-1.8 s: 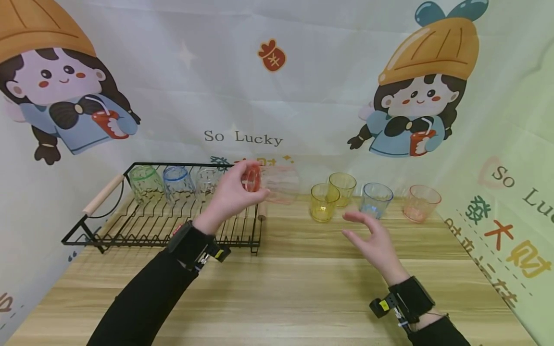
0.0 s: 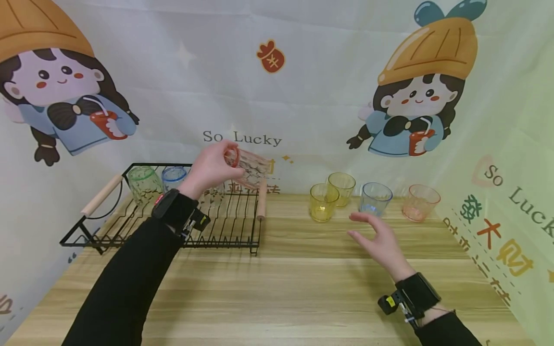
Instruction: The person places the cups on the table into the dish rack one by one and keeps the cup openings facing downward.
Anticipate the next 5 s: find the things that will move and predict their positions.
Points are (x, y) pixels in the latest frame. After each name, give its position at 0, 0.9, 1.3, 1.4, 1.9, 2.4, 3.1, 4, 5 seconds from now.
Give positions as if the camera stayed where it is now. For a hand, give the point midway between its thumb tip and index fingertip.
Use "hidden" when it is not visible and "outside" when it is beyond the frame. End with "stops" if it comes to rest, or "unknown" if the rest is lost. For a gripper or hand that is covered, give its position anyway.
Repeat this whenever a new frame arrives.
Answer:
pink-red glass cup: (248, 166) (240, 173) (242, 177) (243, 179) (243, 183) stops
left hand: (238, 159) (235, 165) (236, 168) (238, 169) (241, 175) (244, 179) (243, 174) (246, 170) (249, 168)
right hand: (339, 220) (336, 220) (336, 220) (336, 220) (336, 220) (334, 219) (330, 216) (326, 208) (324, 204)

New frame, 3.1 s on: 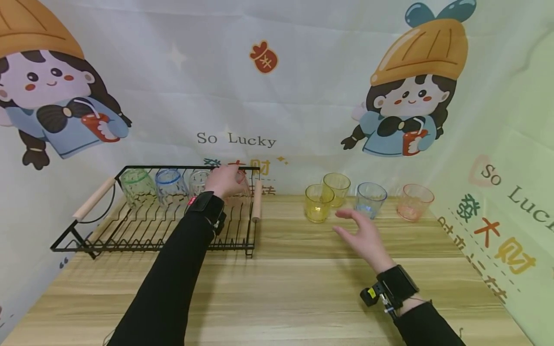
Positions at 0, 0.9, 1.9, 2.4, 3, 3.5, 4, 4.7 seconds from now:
left hand: (238, 175) (241, 172) (244, 170) (246, 171) (247, 178) (248, 188) (255, 193) (257, 197)
right hand: (325, 217) (321, 209) (319, 205) (317, 203) (312, 201) (310, 201) stops

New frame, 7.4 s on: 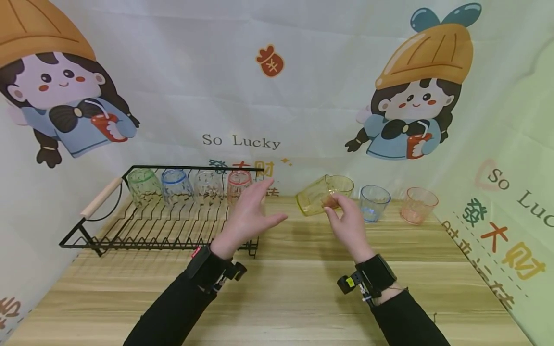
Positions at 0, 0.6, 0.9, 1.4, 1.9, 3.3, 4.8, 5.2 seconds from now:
yellow glass cup: (315, 196) (311, 195) (308, 194) (304, 194) (302, 194) (292, 192) (260, 194) (250, 195)
right hand: (314, 203) (313, 203) (310, 203) (308, 203) (305, 204) (306, 203) (328, 208) (335, 210)

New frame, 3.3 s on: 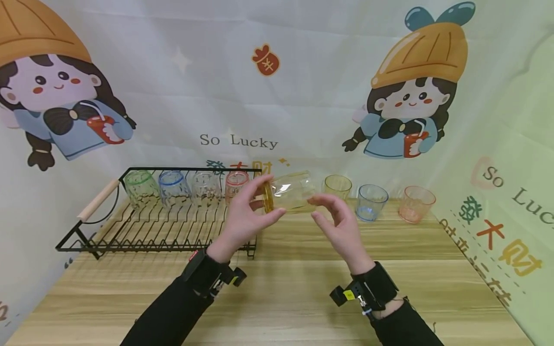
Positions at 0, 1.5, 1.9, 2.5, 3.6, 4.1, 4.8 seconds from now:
yellow glass cup: (290, 192) (258, 194) (247, 195) (231, 195) (202, 202) (194, 203) (180, 206)
left hand: (273, 192) (244, 191) (235, 191) (220, 190) (196, 192) (189, 195) (177, 196)
right hand: (304, 203) (326, 207) (333, 209) (342, 211) (360, 213) (364, 214) (373, 214)

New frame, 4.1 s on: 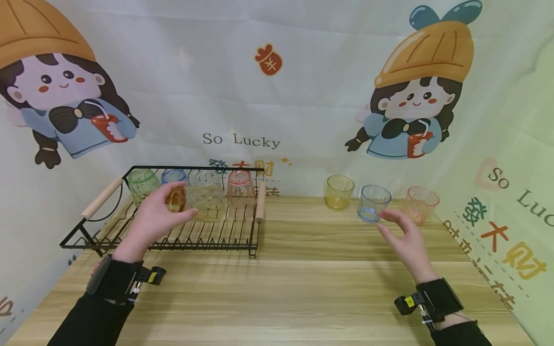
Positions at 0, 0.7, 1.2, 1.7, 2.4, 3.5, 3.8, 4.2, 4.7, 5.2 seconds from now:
yellow glass cup: (197, 202) (183, 204) (174, 207) (160, 208) (140, 214) (127, 217) (126, 217) (124, 218) (118, 219) (118, 219)
left hand: (191, 194) (179, 195) (175, 196) (164, 198) (145, 201) (134, 208) (133, 210) (131, 211) (127, 202) (128, 198)
right hand: (366, 215) (376, 214) (378, 215) (382, 215) (388, 213) (393, 209) (390, 209) stops

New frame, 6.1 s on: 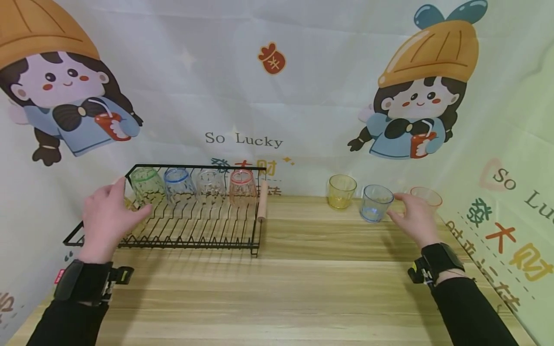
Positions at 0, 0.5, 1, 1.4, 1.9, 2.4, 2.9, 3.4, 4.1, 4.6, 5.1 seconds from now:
blue glass cup: (377, 204) (377, 204) (377, 204) (377, 204) (377, 204) (376, 204) (384, 204) (391, 197) (365, 186) (355, 187) (347, 188)
left hand: (142, 192) (152, 193) (159, 192) (165, 193) (171, 193) (175, 195) (186, 193) (195, 194) (222, 194) (239, 193) (253, 194)
right hand: (377, 200) (370, 200) (365, 199) (362, 199) (360, 200) (358, 204) (367, 205) (376, 200) (357, 193) (350, 196) (344, 199)

